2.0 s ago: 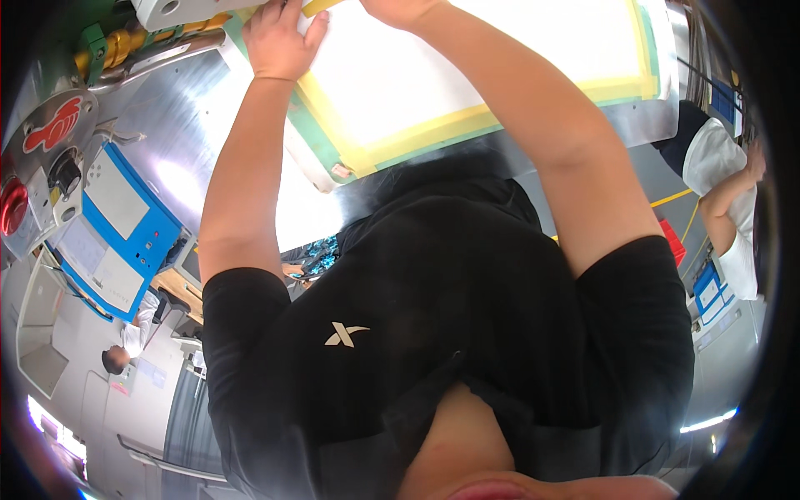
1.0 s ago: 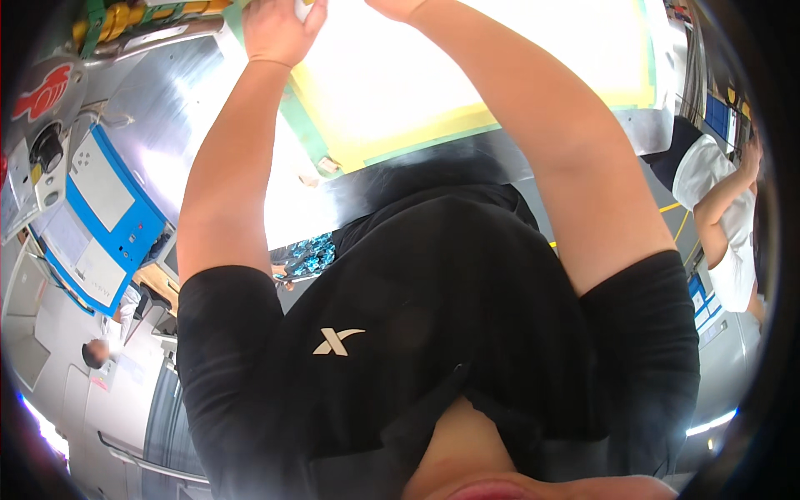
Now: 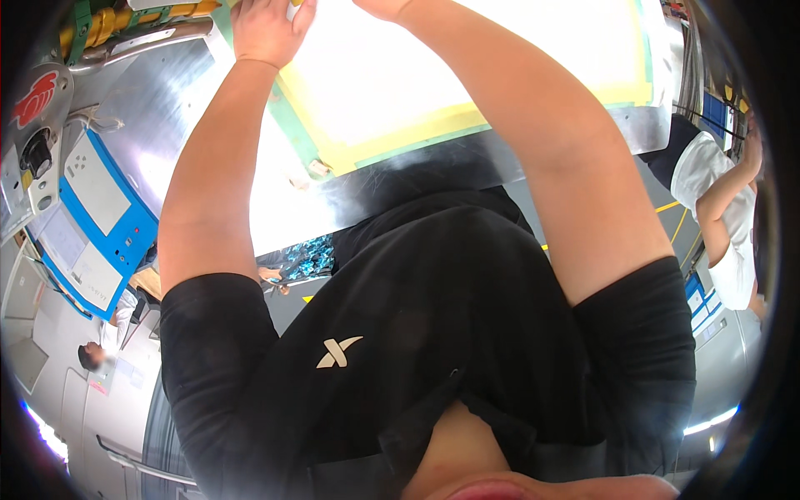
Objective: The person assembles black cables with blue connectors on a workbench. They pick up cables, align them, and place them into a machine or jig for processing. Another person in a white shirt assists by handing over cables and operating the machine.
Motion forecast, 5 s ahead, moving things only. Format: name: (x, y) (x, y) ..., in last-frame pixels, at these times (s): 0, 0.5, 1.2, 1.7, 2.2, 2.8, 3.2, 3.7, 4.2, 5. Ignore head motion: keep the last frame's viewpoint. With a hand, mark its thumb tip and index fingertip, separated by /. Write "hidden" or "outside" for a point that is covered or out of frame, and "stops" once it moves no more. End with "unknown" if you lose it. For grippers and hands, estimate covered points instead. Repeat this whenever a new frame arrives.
white template board with yellow and green tape: (444, 44) (446, 40) (446, 38) (446, 32) (437, 33) (400, 42) (388, 43) (373, 44) (366, 50) (343, 60)
left hand: (305, 3)/outside (308, 3)/outside (310, 4)/outside (316, 5)/outside (321, 3)/outside (326, 1)/outside (321, 6)/outside stops

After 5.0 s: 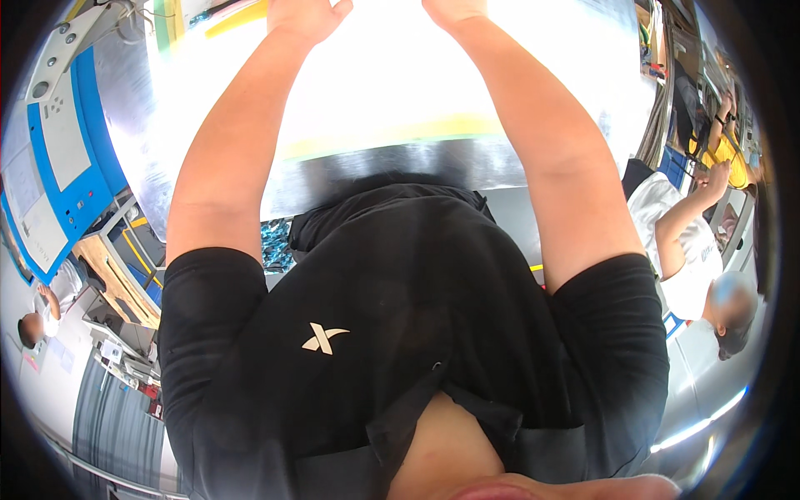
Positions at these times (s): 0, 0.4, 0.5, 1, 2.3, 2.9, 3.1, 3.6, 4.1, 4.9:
white template board with yellow and green tape: (350, 52) (343, 54) (340, 54) (322, 57) (290, 62) (269, 71) (269, 72) (271, 72) (304, 63) (304, 68)
black strap with blue end: (256, 1) (246, 1) (246, 0) (242, 0) (228, 3) (205, 19) (205, 21) (174, 36) (214, 12) (210, 15)
left hand: (346, 1)/outside (341, 0)/outside outside outside outside (350, 3)/outside (351, 3)/outside (286, 16)/outside (274, 16)/outside (273, 17)/outside

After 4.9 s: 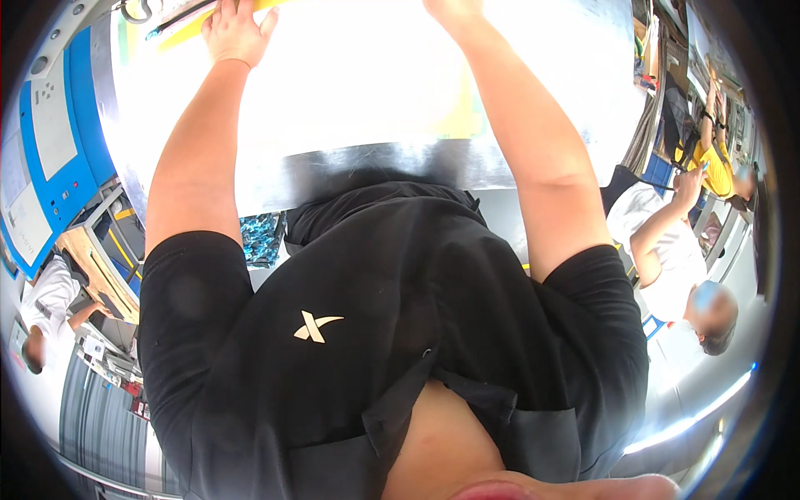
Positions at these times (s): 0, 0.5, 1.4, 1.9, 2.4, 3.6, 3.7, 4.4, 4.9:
white template board with yellow and green tape: (300, 62) (297, 64) (339, 36) (325, 31) (328, 23) (302, 24) (290, 27) (299, 26) (368, 36)
black strap with blue end: (210, 4) (208, 5) outside outside outside outside stops
left hand: (272, 10)/outside (272, 12)/outside (266, 7)/outside (261, 8)/outside (255, 8)/outside (245, 6)/outside (242, 8)/outside (259, 34)/(226, 37) (419, 91)/(374, 86)
right hand: outside outside outside outside outside (514, 146)/(522, 144) (513, 146)/(521, 143) (519, 144)/(524, 143) (515, 152)/(517, 151)

